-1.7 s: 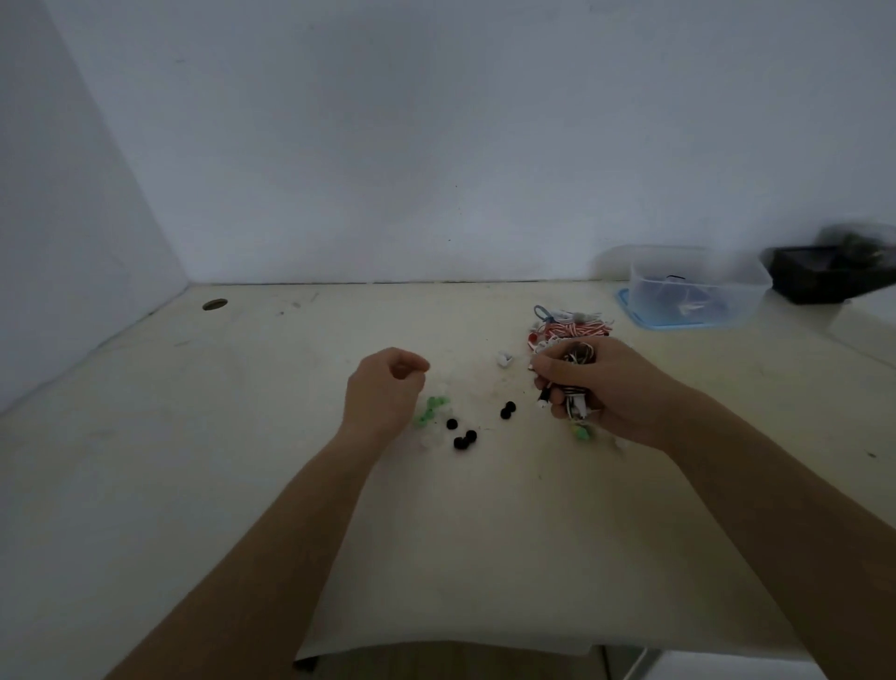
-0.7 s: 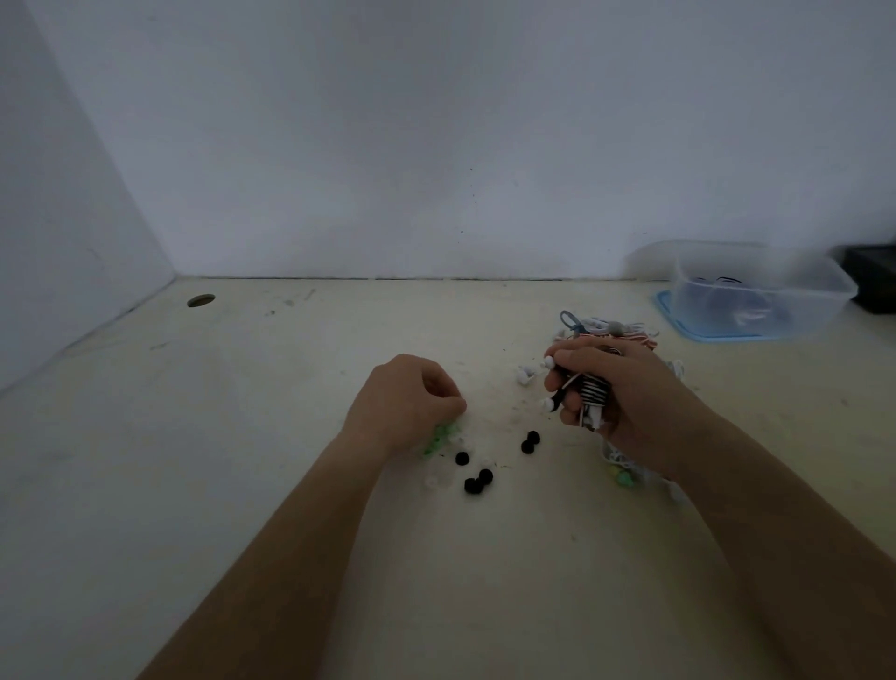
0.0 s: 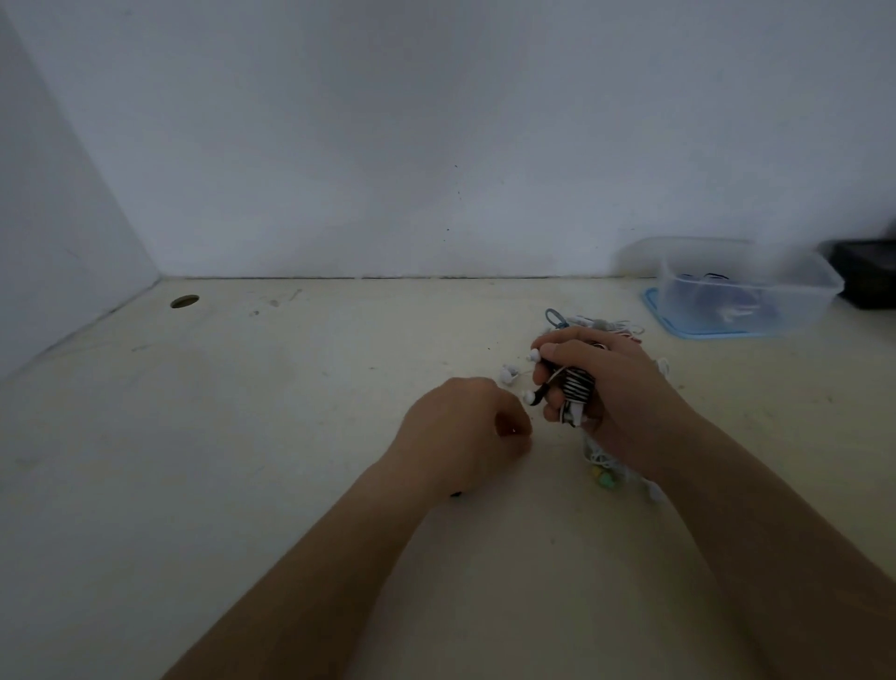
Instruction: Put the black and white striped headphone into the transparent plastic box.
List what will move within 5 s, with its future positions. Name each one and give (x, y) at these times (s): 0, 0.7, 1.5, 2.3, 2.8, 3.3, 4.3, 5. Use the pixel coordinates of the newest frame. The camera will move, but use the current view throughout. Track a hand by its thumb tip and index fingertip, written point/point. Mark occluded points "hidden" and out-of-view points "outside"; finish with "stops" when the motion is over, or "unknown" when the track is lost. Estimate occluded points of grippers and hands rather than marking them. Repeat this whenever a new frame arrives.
black ear tip: (504, 402) (491, 360) (500, 359) (500, 371) stops
left hand: (529, 429)/(532, 424) (490, 372)/(492, 351) (498, 370)/(495, 348) (495, 379)/(495, 360) (493, 382)/(497, 361) (495, 385)/(500, 365) (495, 384)/(502, 366) (493, 383)/(493, 371)
right hand: (542, 350)/(530, 354) (527, 361)/(511, 351) (525, 357)/(517, 350) (522, 364)/(508, 361) (515, 370)/(510, 364) (518, 370)/(509, 365) (520, 367)/(512, 362) (511, 368)/(508, 362)

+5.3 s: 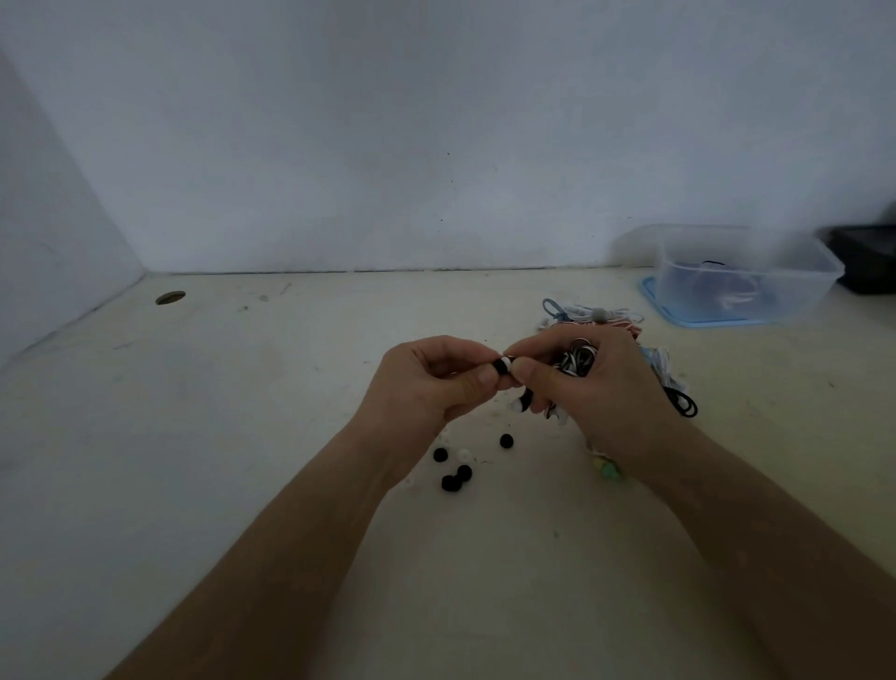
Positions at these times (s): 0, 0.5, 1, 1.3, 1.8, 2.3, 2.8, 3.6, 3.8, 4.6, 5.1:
black and white striped headphone: (566, 369) (567, 365) (566, 371) (567, 368) (569, 373) (565, 388) (567, 382) (569, 381) (569, 381) (564, 378) (556, 377)
black ear tip: (500, 366) (504, 372) (503, 366) (501, 361) (503, 367) (508, 362) (509, 355) (511, 356) (510, 356) (518, 324) (515, 330)
left hand: (494, 375)/(499, 362) (492, 380)/(503, 367) (492, 371)/(494, 361) (491, 365)/(495, 356) (493, 374)/(498, 359) (499, 371)/(502, 357) (498, 361)/(502, 348) (504, 359)/(507, 346) (502, 359)/(504, 344) (522, 371)/(516, 365) (509, 364)/(504, 348)
right hand: (516, 360)/(508, 354) (513, 367)/(507, 362) (518, 361)/(507, 358) (518, 356)/(509, 354) (521, 361)/(510, 363) (524, 365)/(509, 363) (525, 355)/(516, 353) (525, 355)/(518, 352) (527, 354)/(515, 348) (540, 328)/(523, 325) (528, 337)/(510, 323)

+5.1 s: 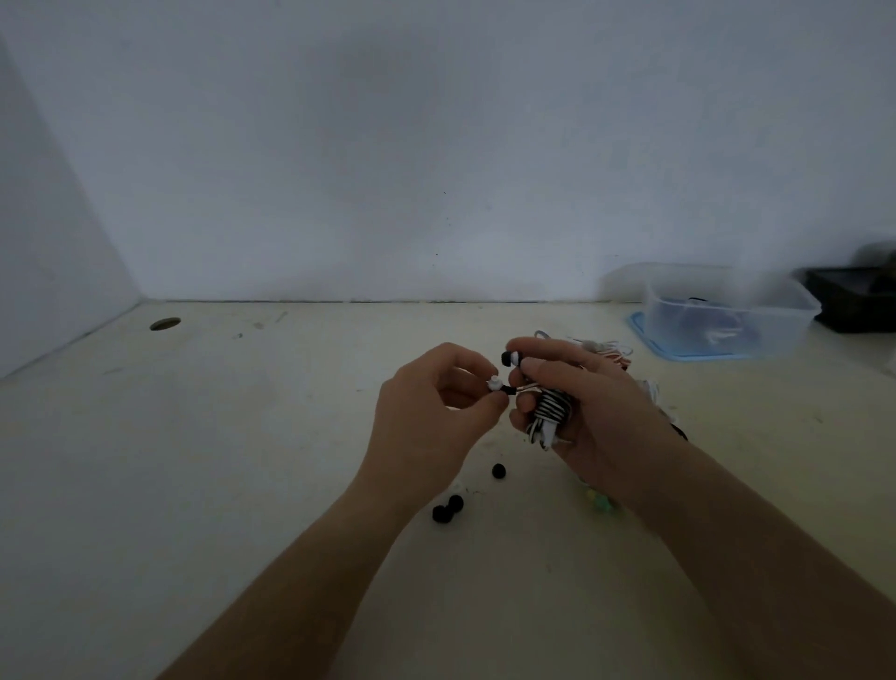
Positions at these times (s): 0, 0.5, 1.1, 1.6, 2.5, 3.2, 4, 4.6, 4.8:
black and white striped headphone: (547, 405) (539, 413) (527, 441) (534, 446) (543, 441) (541, 441) (547, 447) (541, 451) (539, 449)
black ear tip: (507, 359) (532, 361) hidden hidden hidden hidden hidden hidden hidden
black ear tip: (498, 471) (498, 471) (498, 471) (498, 471) (492, 386) (499, 382) (505, 392) stops
left hand: (501, 392)/(497, 376) (487, 395)/(480, 386) (506, 391)/(502, 381) (511, 410)/(502, 408) (491, 395)/(492, 379) (498, 396)/(494, 376) (494, 400)/(499, 383) stops
right hand: (519, 366)/(502, 352) (523, 377)/(503, 359) (539, 386)/(512, 384) (523, 378)/(510, 384) (521, 381)/(515, 377) (516, 380)/(512, 379) (518, 388)/(513, 388) stops

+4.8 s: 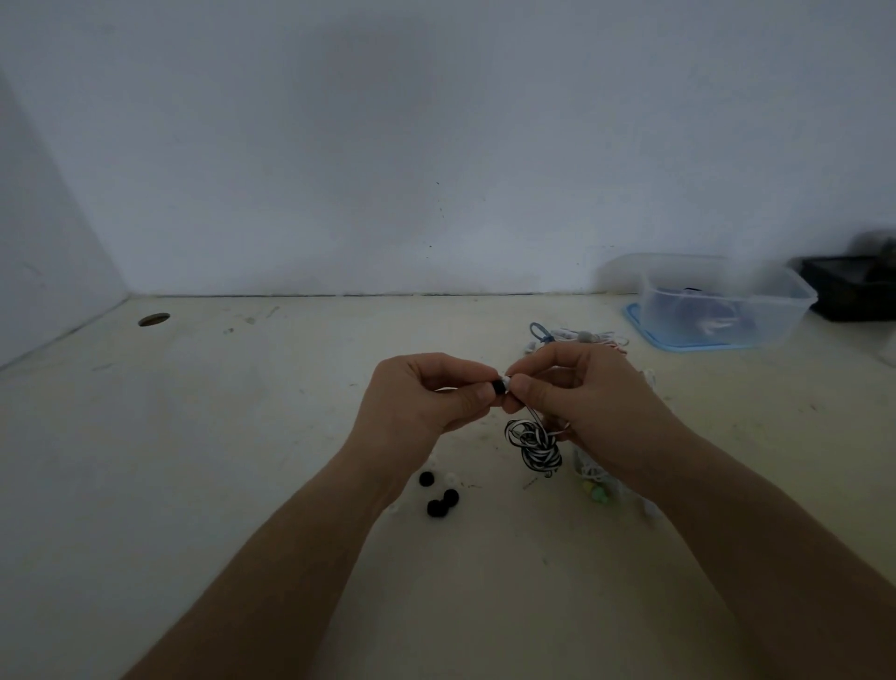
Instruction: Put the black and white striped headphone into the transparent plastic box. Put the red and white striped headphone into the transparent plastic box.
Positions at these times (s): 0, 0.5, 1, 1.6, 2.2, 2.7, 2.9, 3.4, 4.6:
black and white striped headphone: (535, 442) (530, 442) (531, 434) (521, 397) (507, 371) (619, 271) (697, 238) (697, 288) (697, 288)
red and white striped headphone: (613, 349) (613, 349) (613, 349) (613, 349) (613, 349) (613, 349) (613, 349) hidden (580, 336)
black ear tip: (498, 387) (498, 387) (500, 376) (527, 351) hidden hidden hidden hidden hidden
left hand: (489, 393)/(494, 376) (489, 392)/(494, 375) (484, 370)/(493, 362) (531, 414)/(512, 365) (513, 371)/(502, 345) (641, 259)/(621, 246) (723, 230)/(699, 216) (677, 262)/(668, 234) (547, 365)/(549, 333)
right hand: (509, 379)/(507, 382) (507, 381)/(506, 382) (511, 373)/(506, 373) (533, 350)/(520, 351) (535, 360)/(522, 352) (660, 291)/(654, 260) (736, 236)/(738, 228) (750, 223)/(741, 238) (598, 342)/(601, 334)

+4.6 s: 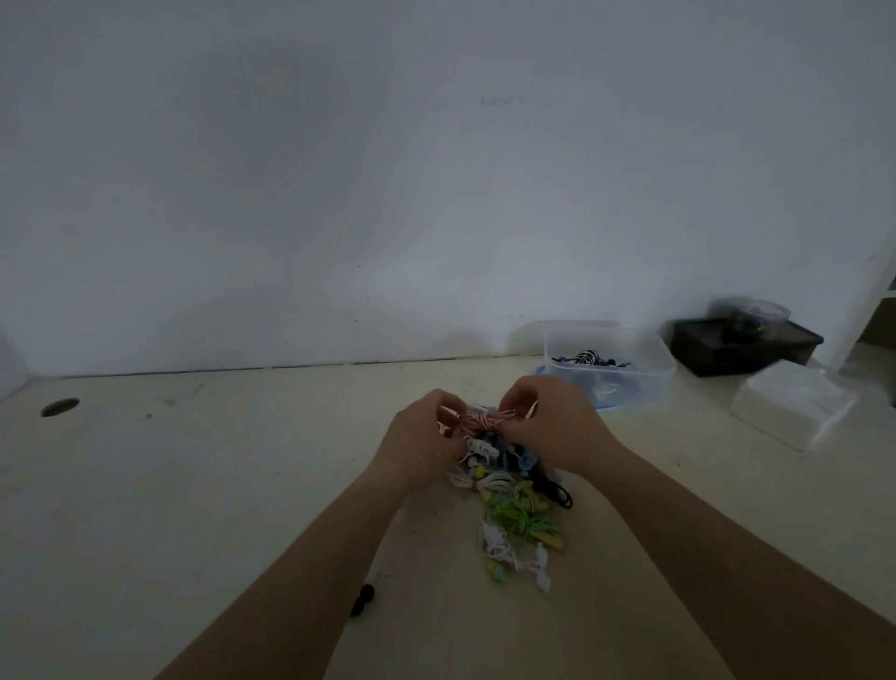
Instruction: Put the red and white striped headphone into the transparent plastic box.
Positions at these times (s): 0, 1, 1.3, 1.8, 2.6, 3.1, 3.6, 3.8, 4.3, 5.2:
red and white striped headphone: (483, 421) (499, 380) (491, 433) (461, 580) (491, 620) (468, 592) (472, 557) (455, 548) (450, 547) (441, 558)
left hand: (461, 441)/(462, 410) (450, 412)/(461, 401) (427, 477)/(447, 450) (414, 549)/(425, 528) (439, 563)/(443, 509) (387, 527)/(403, 512) (350, 523)/(367, 521) (356, 523)/(368, 519) (342, 526)/(365, 517) (371, 498)/(371, 472)
right hand: (501, 421)/(502, 415) (536, 371)/(524, 359) (530, 415)/(506, 406) (487, 524)/(474, 545) (450, 527)/(435, 521) (452, 502)/(450, 498) (421, 494)/(409, 489) (409, 494)/(393, 492) (414, 469)/(400, 475) (398, 492)/(388, 484)

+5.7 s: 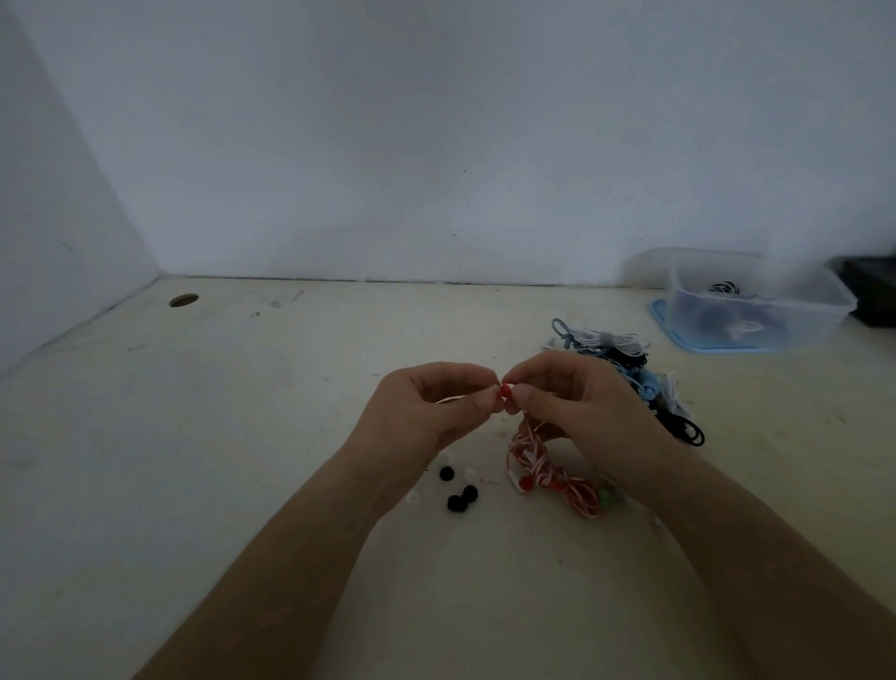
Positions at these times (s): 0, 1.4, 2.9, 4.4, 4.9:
red and white striped headphone: (549, 470) (548, 470) (554, 474) (588, 444) (599, 473)
white ear tip: (497, 391) (499, 401) (508, 395) (570, 366) hidden
left hand: (495, 398)/(496, 382) (497, 403)/(492, 383) (509, 400)/(501, 382) (520, 403)/(513, 383) (524, 388)/(510, 369)
right hand: (513, 390)/(505, 387) (514, 393)/(505, 389) (514, 394)/(507, 387) (565, 346)/(557, 373) (521, 377)/(519, 388)

